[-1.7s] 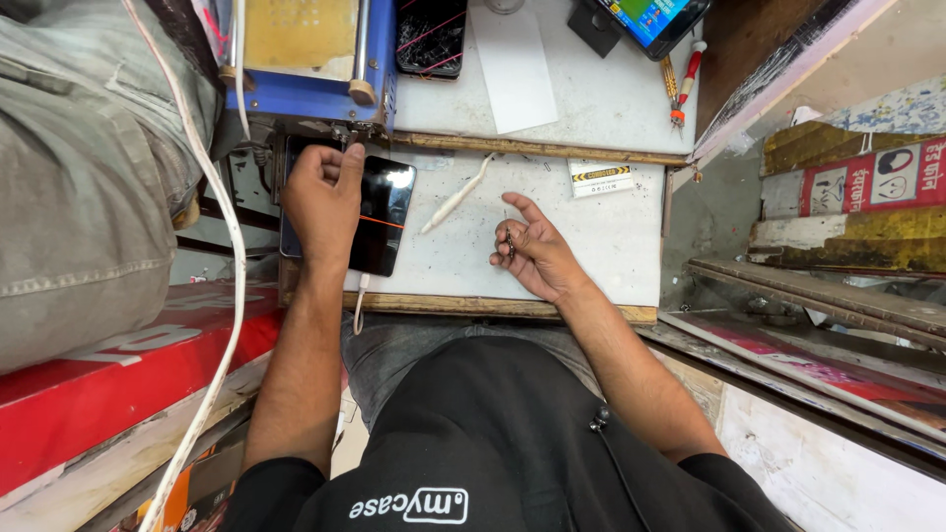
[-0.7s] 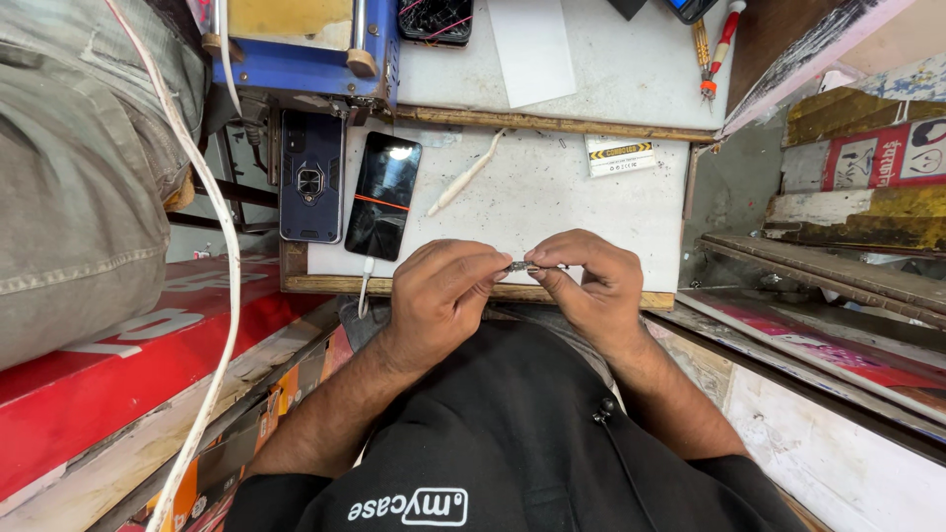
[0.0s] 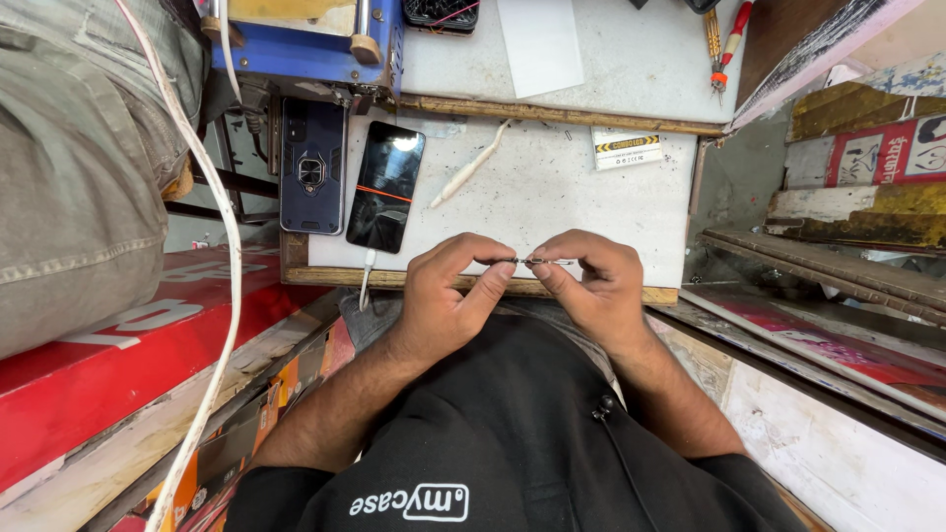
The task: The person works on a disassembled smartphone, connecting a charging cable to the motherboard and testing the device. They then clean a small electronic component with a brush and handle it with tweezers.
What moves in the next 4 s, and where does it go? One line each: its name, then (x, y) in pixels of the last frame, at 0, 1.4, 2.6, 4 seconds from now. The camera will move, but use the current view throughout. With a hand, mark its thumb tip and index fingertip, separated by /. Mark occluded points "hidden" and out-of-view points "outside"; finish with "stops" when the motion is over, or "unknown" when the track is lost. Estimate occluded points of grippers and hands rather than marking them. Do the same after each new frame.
small circuit board: (528, 262) (509, 223) (500, 230) (504, 237)
left hand: (511, 269)/(509, 257) (498, 227)/(495, 221) stops
right hand: (538, 268)/(540, 258) (526, 220)/(522, 209) (503, 228)/(506, 214) (500, 236)/(500, 222)

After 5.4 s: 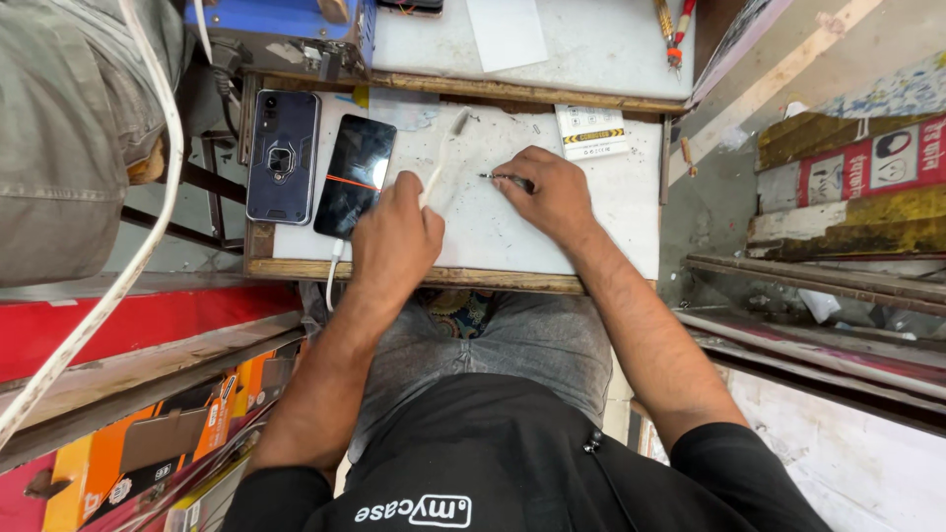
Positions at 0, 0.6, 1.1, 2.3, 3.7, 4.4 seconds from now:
small circuit board: (506, 179) (522, 171) (522, 174) (516, 163) (526, 167) (529, 168)
white toothbrush: (439, 167) (478, 191) (483, 197) (476, 171) (486, 181) (486, 182)
left hand: (431, 212)/(421, 188) (462, 232)/(458, 200) (459, 238)/(462, 198) (468, 207)/(463, 180) (475, 218)/(470, 188) (473, 216)/(468, 188)
right hand: (491, 180)/(492, 170) (501, 167)/(504, 162) stops

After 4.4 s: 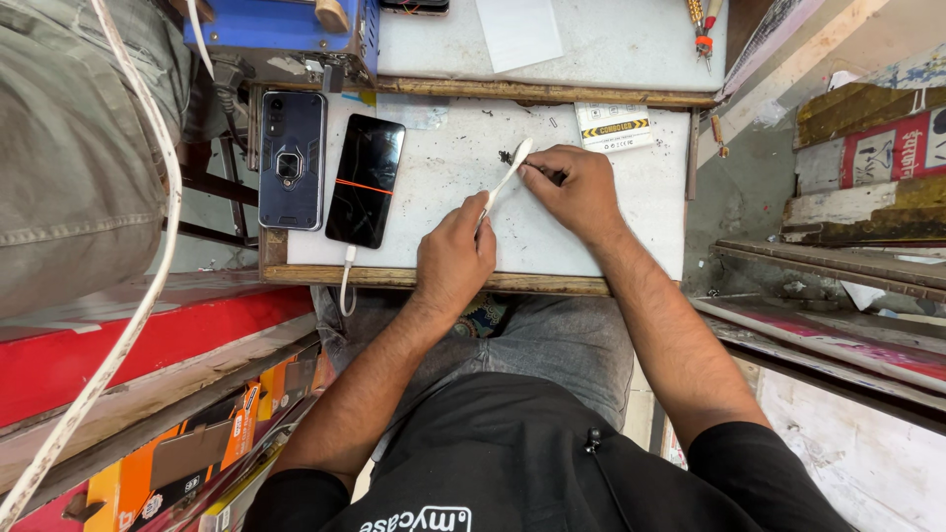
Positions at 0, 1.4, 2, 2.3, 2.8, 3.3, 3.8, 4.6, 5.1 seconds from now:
small circuit board: (544, 171) (550, 169) (543, 159) (549, 165) (551, 165) (555, 165) (532, 158) (519, 185) (503, 195)
white toothbrush: (500, 185) (507, 182) (495, 176) (506, 177) (510, 179) (514, 181) (453, 141) (441, 157) (441, 157)
left hand: (486, 222)/(481, 193) (491, 224)/(492, 187) (488, 214)/(483, 176) (495, 217)/(491, 180) (495, 219)/(491, 184) (500, 221)/(501, 186) (463, 172)/(454, 133) (500, 198)/(496, 173) (348, 103)/(324, 88)
right hand: (520, 168)/(520, 161) (525, 166)/(527, 159) (530, 158)/(532, 153) (526, 162)/(529, 155) (527, 163)/(530, 160) (532, 160)/(534, 154) (533, 160)/(530, 161) (517, 198)/(516, 172) (508, 207)/(506, 181)

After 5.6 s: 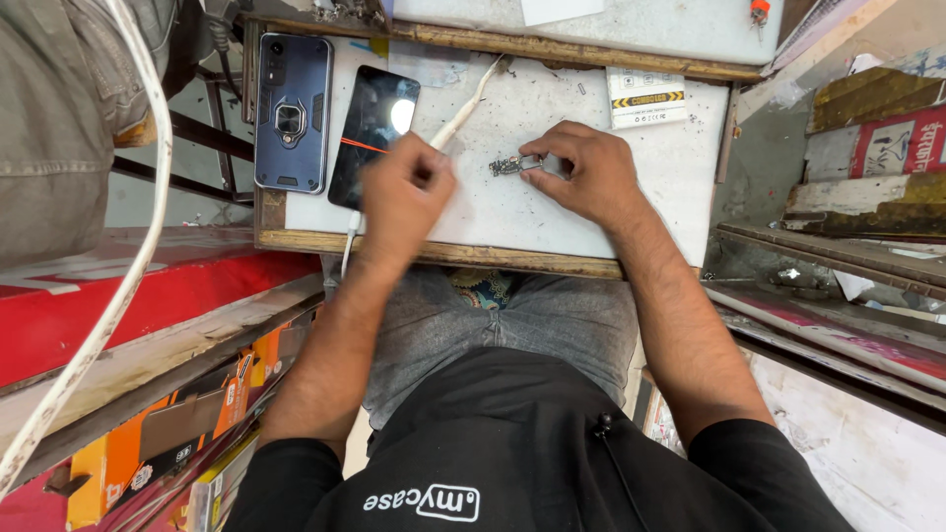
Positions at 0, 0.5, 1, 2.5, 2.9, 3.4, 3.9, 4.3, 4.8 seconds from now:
left hand: (445, 154)/(438, 150) (492, 177)/(491, 157) (493, 179)/(490, 167) (493, 177)/(490, 167) (494, 177)/(491, 167) (493, 177)/(490, 169) (495, 175)/(492, 165) stops

